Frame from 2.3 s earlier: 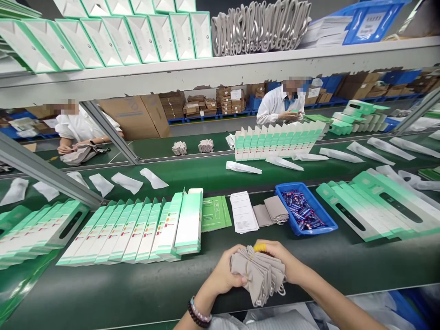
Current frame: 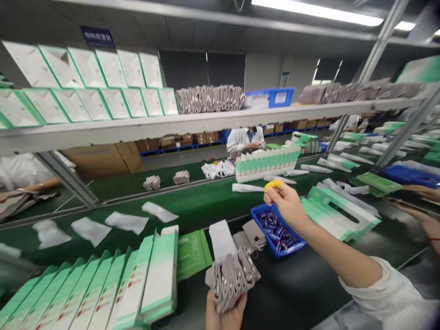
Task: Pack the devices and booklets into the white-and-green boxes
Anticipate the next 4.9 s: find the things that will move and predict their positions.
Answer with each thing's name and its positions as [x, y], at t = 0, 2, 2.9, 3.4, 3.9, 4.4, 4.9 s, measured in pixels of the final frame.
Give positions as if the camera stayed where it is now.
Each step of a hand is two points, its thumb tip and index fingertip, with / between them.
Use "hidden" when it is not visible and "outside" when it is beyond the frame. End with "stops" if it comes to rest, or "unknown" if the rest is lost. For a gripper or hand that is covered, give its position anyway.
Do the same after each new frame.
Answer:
bundle of gray cloth pouches: [231, 278] [217, 294] [224, 291] [224, 305] [224, 321] [227, 321] [238, 319]
small stack of gray cloth pouches: hidden hidden hidden [235, 272] [235, 281] [249, 263] [242, 240]
left hand: [219, 281]/[227, 267] [207, 306]/[212, 287] [216, 305]/[214, 289] unknown
right hand: [268, 188]/[268, 194] [271, 153]/[267, 144] [237, 280]/[231, 257] [243, 274]/[246, 262] [240, 284]/[242, 276] [251, 259]/[256, 252] [244, 240]/[242, 232]

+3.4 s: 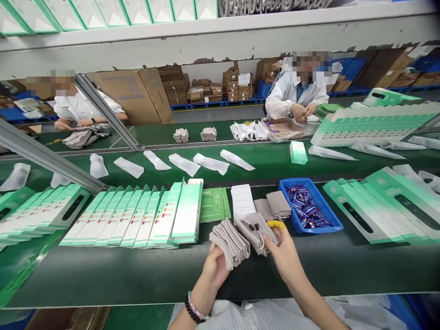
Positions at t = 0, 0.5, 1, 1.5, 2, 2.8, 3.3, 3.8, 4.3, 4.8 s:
bundle of gray cloth pouches: [241, 253] [239, 264] [240, 263] [250, 264] [245, 264] [242, 245] [259, 234] [268, 220] [264, 215] [266, 220]
small stack of gray cloth pouches: [256, 231] [255, 239] [271, 227] [264, 205] [257, 203] [257, 196] stops
green booklet: [214, 204] [214, 204] [214, 204] [214, 204] [214, 204] [214, 204] [214, 204] [214, 204] [214, 204] [215, 217]
white printed leaflet: [243, 200] [243, 200] [243, 200] [243, 200] [243, 200] [243, 200] [243, 200] [243, 200] [243, 200] [232, 210]
right hand: [262, 234]/[267, 225] [258, 241]/[261, 235] [273, 225]/[279, 219] [266, 205]/[265, 197] [261, 203]/[259, 197] [257, 209]/[254, 201] [261, 235]/[263, 218] [270, 225]/[275, 216] [257, 223]/[249, 211] [246, 223]/[239, 223]

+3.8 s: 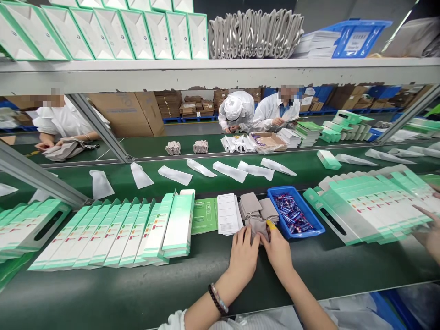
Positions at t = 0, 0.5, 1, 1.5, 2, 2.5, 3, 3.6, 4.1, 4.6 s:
green booklet: [204, 215] [204, 215] [208, 227] [204, 259] [215, 279] [234, 252] [252, 278] [241, 267] [240, 261] [245, 267]
white printed leaflet: [228, 214] [228, 214] [222, 218] [210, 272] [215, 293] [219, 257] [230, 268] [216, 267] [215, 263] [213, 257]
single gray cloth pouch: hidden hidden hidden hidden hidden hidden hidden [251, 200] [258, 200] [229, 245]
left hand: [253, 250]/[259, 235] [235, 246]/[239, 230] [212, 249]/[219, 243] [220, 280]/[227, 279] [199, 257]/[230, 252] [229, 249]/[235, 234] [238, 263]/[239, 257] [223, 262]/[225, 258] [224, 252]/[225, 250] [225, 241]/[231, 236]
right hand: [261, 233]/[265, 223] [248, 230]/[240, 220] [237, 232]/[231, 232] [228, 283]/[225, 274] [255, 303]/[240, 286] [241, 289]/[230, 275] [244, 245]/[235, 238] [250, 202]/[243, 194] [257, 201]/[255, 196] [234, 245]/[225, 223]

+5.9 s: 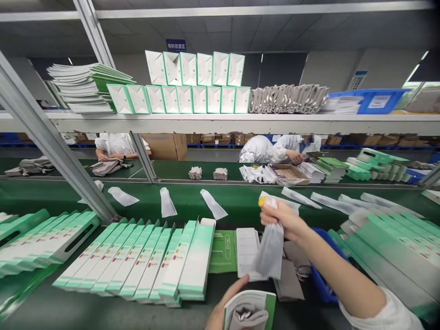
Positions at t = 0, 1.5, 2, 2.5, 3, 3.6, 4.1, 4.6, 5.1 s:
green booklet: hidden hidden [259, 304] [258, 305] [265, 309] outside outside [297, 286] [290, 282]
white printed leaflet: hidden outside [250, 299] hidden hidden hidden hidden hidden hidden
device in white sleeve: [271, 243] [273, 321] [267, 318] [269, 298] [283, 286] [294, 307] outside [322, 269] [307, 264]
white-and-green box: [197, 258] [197, 258] [197, 258] [197, 258] [197, 258] [223, 313] outside outside outside
right hand: [261, 202]/[268, 211] [265, 292]/[262, 271] [268, 288]/[264, 266] [255, 307]/[255, 278] [265, 291]/[261, 271] [278, 315]/[260, 290] outside [304, 276]/[290, 253] [293, 286]/[278, 256]

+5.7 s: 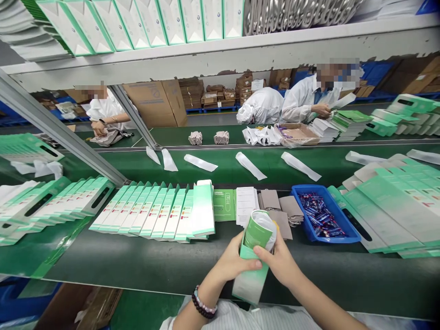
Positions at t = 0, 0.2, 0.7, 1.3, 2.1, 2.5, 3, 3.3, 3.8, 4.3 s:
green booklet: [258, 234] [256, 243] hidden hidden hidden hidden hidden hidden hidden hidden
device in white sleeve: [265, 225] [269, 230] [260, 244] [251, 257] [254, 247] [251, 247] hidden hidden hidden hidden
white-and-green box: [252, 270] [253, 268] [249, 249] [252, 257] [254, 247] [252, 248] [252, 247] [253, 246] [257, 254] [255, 250]
left hand: [265, 266]/[262, 232] [268, 269]/[260, 228] [263, 265]/[258, 238] [260, 272]/[254, 247] [264, 263]/[254, 237] [264, 262]/[258, 236] [264, 264]/[257, 235] [241, 253]/[246, 230] [259, 285]/[253, 258] [255, 261]/[250, 258]
right hand: [255, 242]/[260, 213] [263, 257]/[272, 209] [265, 265]/[248, 260] [313, 213]/[308, 200] [295, 233]/[288, 222] [263, 260]/[251, 258] [259, 268]/[245, 260] [271, 244]/[264, 226] [270, 247]/[260, 242] [264, 257]/[256, 246]

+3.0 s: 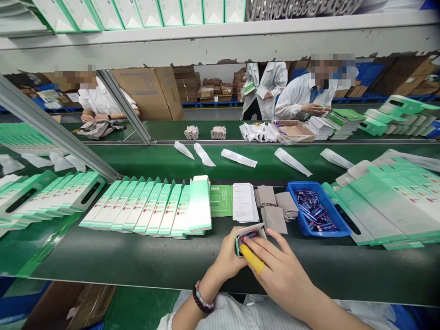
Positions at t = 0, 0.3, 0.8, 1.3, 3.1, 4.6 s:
white-and-green box: [249, 242] [251, 242] [254, 249] [253, 245] [262, 154] [285, 153]
green booklet: [221, 200] [221, 200] [221, 200] [221, 200] [221, 200] [240, 268]
left hand: [260, 259]/[254, 230] [239, 248]/[244, 225] [256, 279]/[250, 253] [252, 256]/[248, 253] [238, 260]/[246, 264] [232, 258]/[253, 258]
right hand: [256, 262]/[242, 255] [268, 239]/[262, 222] [267, 242]/[257, 238] [261, 252]/[253, 241] [252, 166]/[252, 162] [251, 218]/[245, 219]

